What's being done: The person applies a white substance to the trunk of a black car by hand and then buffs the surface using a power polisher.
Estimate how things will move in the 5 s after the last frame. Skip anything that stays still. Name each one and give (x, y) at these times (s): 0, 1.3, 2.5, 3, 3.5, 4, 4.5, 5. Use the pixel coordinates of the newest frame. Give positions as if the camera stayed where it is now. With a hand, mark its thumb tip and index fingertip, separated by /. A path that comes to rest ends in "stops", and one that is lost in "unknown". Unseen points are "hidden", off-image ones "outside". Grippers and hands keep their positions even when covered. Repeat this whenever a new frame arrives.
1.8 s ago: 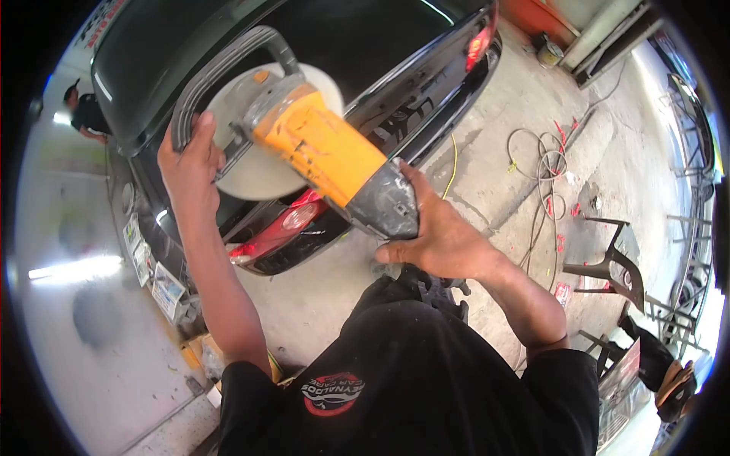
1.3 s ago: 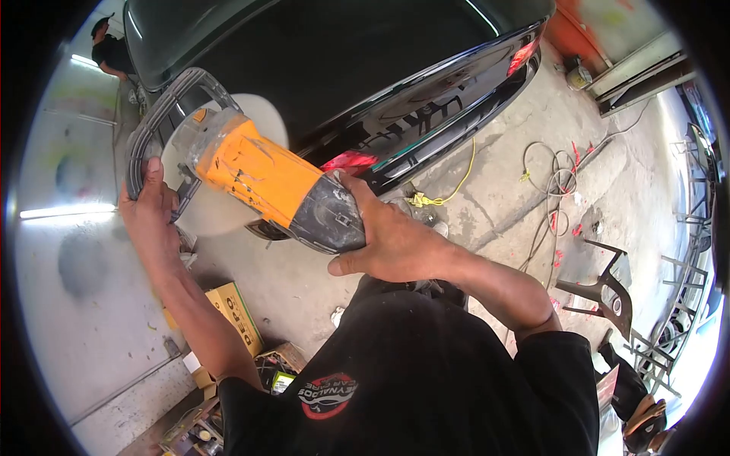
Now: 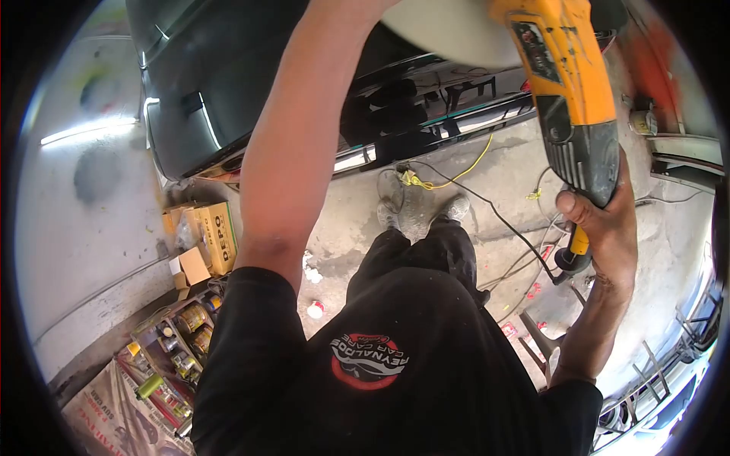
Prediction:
orange power polisher with white pad: (559, 57) (457, 35) outside (220, 128) (365, 42) (605, 27) outside (137, 169)
left hand: outside outside outside (137, 131)/(141, 132) (213, 20)/(224, 13) outside outside (99, 198)/(102, 200)
right hand: (543, 197)/(576, 133) (533, 211)/(547, 108) (592, 163)/(595, 86) (326, 196)/(332, 94) (506, 168)/(510, 77) (675, 167)/(674, 99) (661, 182)/(646, 68) (203, 229)/(216, 102)

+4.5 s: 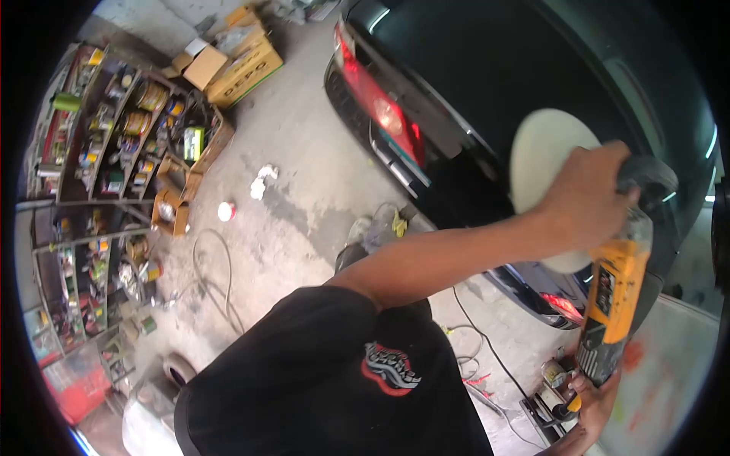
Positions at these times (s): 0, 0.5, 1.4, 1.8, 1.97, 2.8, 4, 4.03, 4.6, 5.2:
orange power polisher with white pad: (616, 274) (459, 43) (626, 329) (626, 375) (630, 375) (644, 382) (572, 416) (569, 409) (581, 368) (580, 373)
left hand: (630, 186)/(619, 177) outside (658, 275)/(654, 270) (658, 341)/(660, 326) (659, 347)/(661, 336) (670, 341)/(671, 332) (601, 373)/(602, 353) (596, 361)/(596, 340) (600, 246)/(594, 197) (574, 292)/(565, 250)
right hand: (575, 377)/(610, 340) (472, 174)/(524, 126) (567, 392)/(597, 360) (576, 420)/(595, 402) (584, 419)/(599, 406) (604, 432)/(622, 414) outside/(578, 439) outside/(578, 434) (535, 441)/(592, 405) (556, 444)/(616, 403)

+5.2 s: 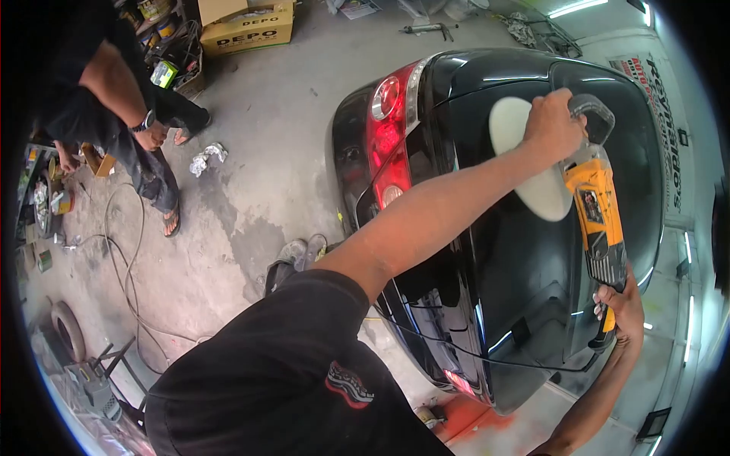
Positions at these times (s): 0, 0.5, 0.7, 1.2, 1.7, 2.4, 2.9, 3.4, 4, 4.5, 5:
orange power polisher with white pad: (592, 194) (582, 195) (572, 178) (564, 175) (573, 261) (585, 253) (551, 126) (582, 350) (588, 378) (608, 386) outside
left hand: (580, 119)/(571, 109) (563, 117)/(553, 114) (546, 102)/(537, 97) (533, 100)/(522, 100) (570, 219)/(564, 213) (580, 198)/(570, 193) (515, 60)/(510, 51) (598, 314)/(590, 305) (605, 349)/(601, 343) (640, 339)/(633, 331) (573, 410)/(573, 390)
right hand: (597, 287)/(613, 255) (596, 297)/(618, 255) (590, 291)/(616, 244) (586, 289)/(605, 237) (577, 332)/(585, 307) (582, 346)/(601, 303) (573, 212)/(575, 175) (550, 419)/(575, 376) (558, 444)/(572, 418) outside/(593, 428) outside

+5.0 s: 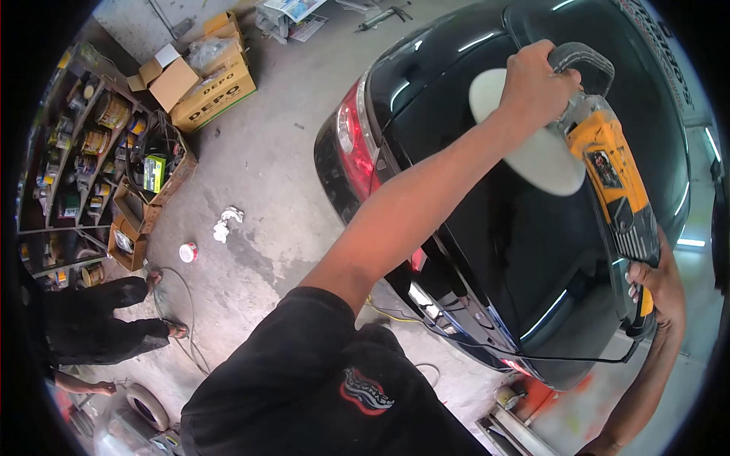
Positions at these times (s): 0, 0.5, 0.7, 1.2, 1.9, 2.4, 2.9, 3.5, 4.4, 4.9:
orange power polisher with white pad: (601, 154) (586, 152) (588, 179) (553, 108) (541, 111) (588, 268) (607, 332) (615, 326) (572, 249) (586, 371)
left hand: (576, 77)/(567, 72) (559, 74)/(544, 63) (570, 105)/(557, 101) (528, 50)/(515, 47) (514, 49)/(509, 43) (599, 222)/(592, 212) (625, 306)/(624, 297) (632, 288)/(630, 279) (566, 189)/(556, 179) (602, 349)/(601, 342)
right hand: (629, 267)/(647, 223) (619, 271)/(637, 226) (612, 281)/(632, 242) (595, 201)/(614, 181) (574, 199)/(585, 174) (572, 344)/(592, 317) (584, 390)/(594, 375) (593, 394)/(613, 370) (562, 335)/(589, 290) (554, 420)/(576, 399)

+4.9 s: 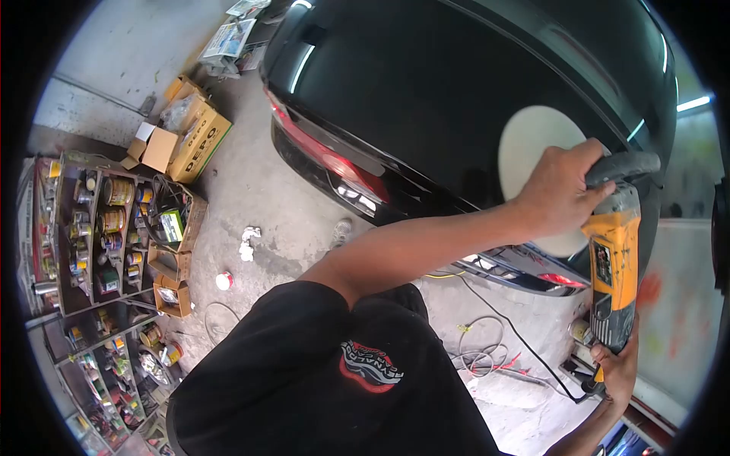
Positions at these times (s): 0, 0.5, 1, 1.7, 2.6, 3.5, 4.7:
orange power polisher with white pad: (611, 245) (631, 265) (353, 73) (469, 27) (624, 121) (370, 8) outside
left hand: (608, 188)/(596, 173) (633, 208)/(623, 192) (289, 43)/(285, 44) outside (611, 53)/(603, 44) outside outside
right hand: (593, 345)/(626, 302) (600, 376)/(634, 333) (427, 205)/(473, 116) (490, 136)/(514, 109) (630, 223)/(635, 200) (400, 115)/(447, 70) (189, 53)/(299, 11)

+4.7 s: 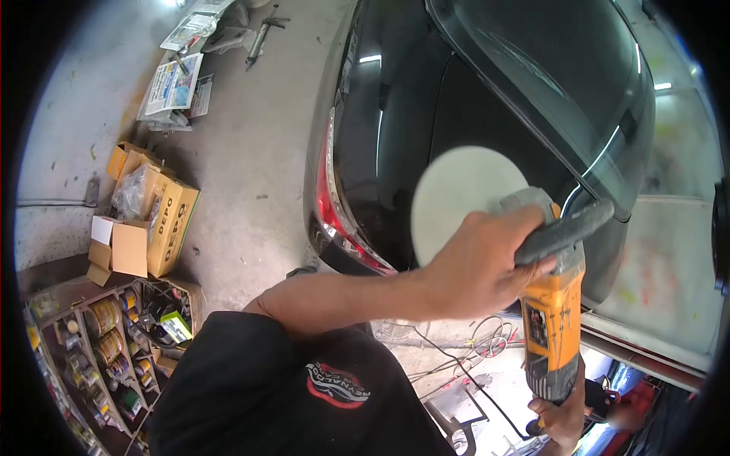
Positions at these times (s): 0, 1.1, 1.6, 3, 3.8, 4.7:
orange power polisher with white pad: (550, 291) (460, 111) (446, 83) (449, 55) (489, 95) (521, 329)
left hand: (548, 263)/(549, 229) (432, 17)/outside outside outside outside (569, 254)/(585, 224)
right hand: (526, 404)/(567, 350) (391, 287)/(470, 278) (358, 246)/(465, 260) (349, 204)/(512, 257) (365, 324)/(504, 285) (370, 429)/(453, 429)

